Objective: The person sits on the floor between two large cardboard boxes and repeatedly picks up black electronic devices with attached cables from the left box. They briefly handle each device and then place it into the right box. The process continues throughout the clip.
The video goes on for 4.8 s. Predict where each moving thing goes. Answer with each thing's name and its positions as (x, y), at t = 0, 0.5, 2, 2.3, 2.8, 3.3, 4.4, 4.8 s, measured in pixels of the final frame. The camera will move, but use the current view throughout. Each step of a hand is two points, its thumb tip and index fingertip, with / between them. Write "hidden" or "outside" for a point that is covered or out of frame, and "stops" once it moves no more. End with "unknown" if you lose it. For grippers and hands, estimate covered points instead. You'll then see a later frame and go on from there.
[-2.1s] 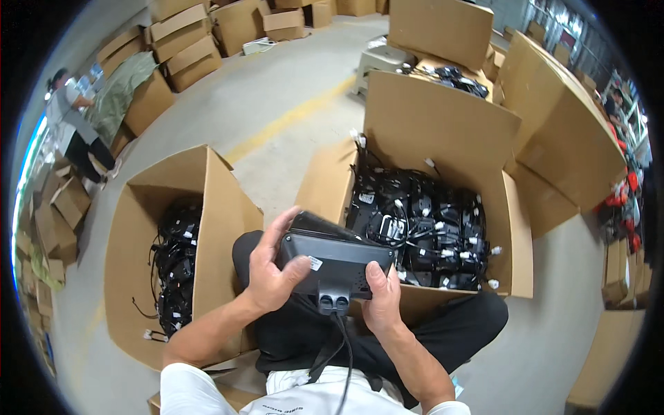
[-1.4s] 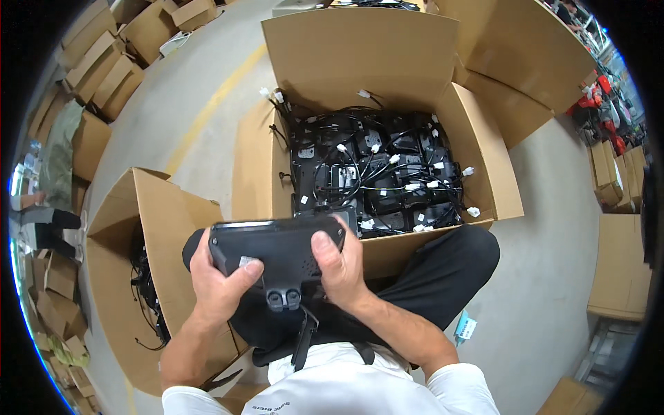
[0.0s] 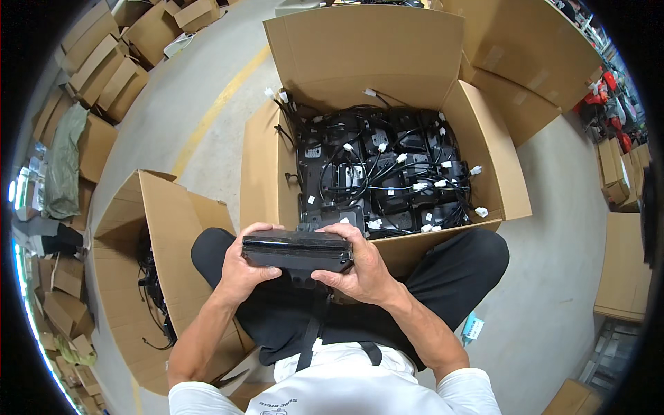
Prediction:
pair of black display units with cables: (298, 253) (316, 284) (318, 287) (328, 276) (354, 200) (391, 203) (364, 243) (364, 243)
black display unit with cable: hidden hidden hidden hidden hidden hidden (206, 313) (140, 321)
left hand: (284, 273)/(271, 225) (314, 307)/(318, 276) (313, 312)/(324, 282) (319, 311)/(321, 269) (344, 215)/(376, 195) (214, 233)/(213, 193) (209, 323)/(200, 321) (144, 332)/(134, 327)
right hand: (313, 279)/(327, 229) (315, 277)/(321, 241) (314, 287)/(328, 253) (331, 268)/(344, 239) (409, 169)/(393, 162) (423, 197)/(427, 201) (431, 207)/(432, 196) (363, 216)/(356, 192)

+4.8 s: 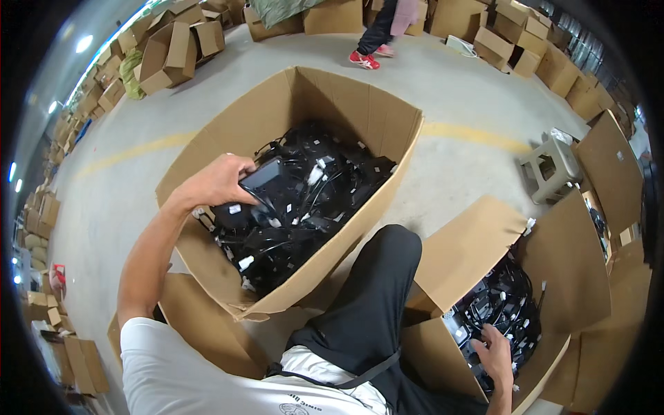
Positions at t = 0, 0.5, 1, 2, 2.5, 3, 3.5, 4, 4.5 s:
black display unit with cable: (265, 185) (264, 118) (268, 146) (370, 261) (450, 255) (470, 248) (480, 269) (478, 326) (482, 323)
black display unit with cable: hidden (318, 207) (289, 242) (423, 258) (478, 279) (515, 279) (468, 286) (463, 342) (467, 338)
left hand: (254, 197)/(248, 177) (257, 135)/(251, 113) (255, 162)/(256, 137) (385, 241)/(397, 214) (434, 229)/(442, 245) (433, 248)/(438, 234) (444, 298)/(439, 248) (444, 347)/(470, 293) (451, 328)/(452, 298)
right hand: (475, 345)/(486, 329) (408, 278)/(430, 239) (317, 230)/(324, 217) (457, 238)/(424, 219) (492, 286)/(490, 272) (498, 302)/(497, 291) (426, 329)/(414, 324) (498, 327)/(483, 315) (462, 351)/(479, 328)

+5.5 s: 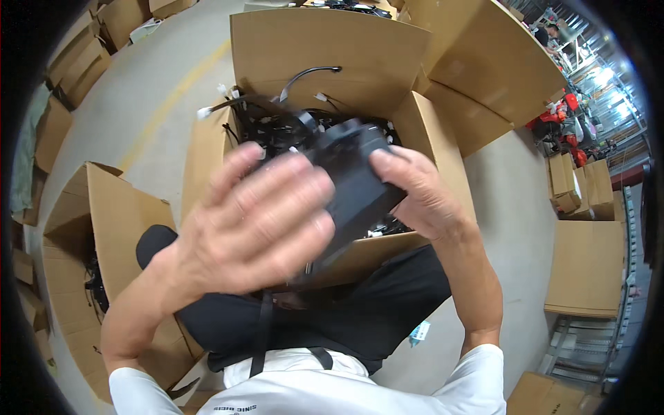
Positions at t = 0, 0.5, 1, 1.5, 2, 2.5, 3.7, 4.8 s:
black display unit with cable: (337, 197) (402, 216) (396, 226) (391, 223) (396, 227) (394, 221) stops
black display unit with cable: (348, 187) (402, 208) (396, 223) (391, 221) (395, 226) (394, 220) stops
black display unit with cable: hidden hidden hidden hidden hidden hidden (109, 262) (187, 219)
left hand: (292, 235)/(307, 217) (234, 231)/(238, 197) (242, 233)/(238, 204) (259, 194)/(254, 169) (264, 157)/(261, 147) (274, 201)/(264, 188) (105, 255)/(110, 263) (168, 149)/(166, 139)
right hand: (384, 149)/(358, 158) (415, 200)/(414, 207) (417, 227)/(423, 212) (409, 224)/(416, 217) (404, 217)/(412, 208) (362, 197)/(369, 183) (358, 190)/(366, 173) (171, 172)/(174, 160)

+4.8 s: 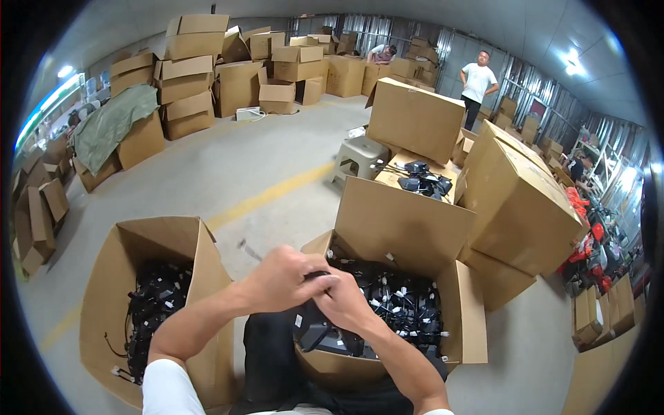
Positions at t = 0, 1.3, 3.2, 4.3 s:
black display unit with cable: (314, 316) (323, 305) (338, 344) (359, 345)
black display unit with cable: (337, 330) (333, 331) (343, 341) (355, 353)
left hand: (325, 280)/(323, 273) (302, 298)/(310, 297) (345, 342)/(330, 316) (353, 362)/(354, 324)
right hand: (309, 287)/(309, 280) (399, 252)/(356, 274) (379, 339)/(361, 341) (391, 354)/(377, 347)

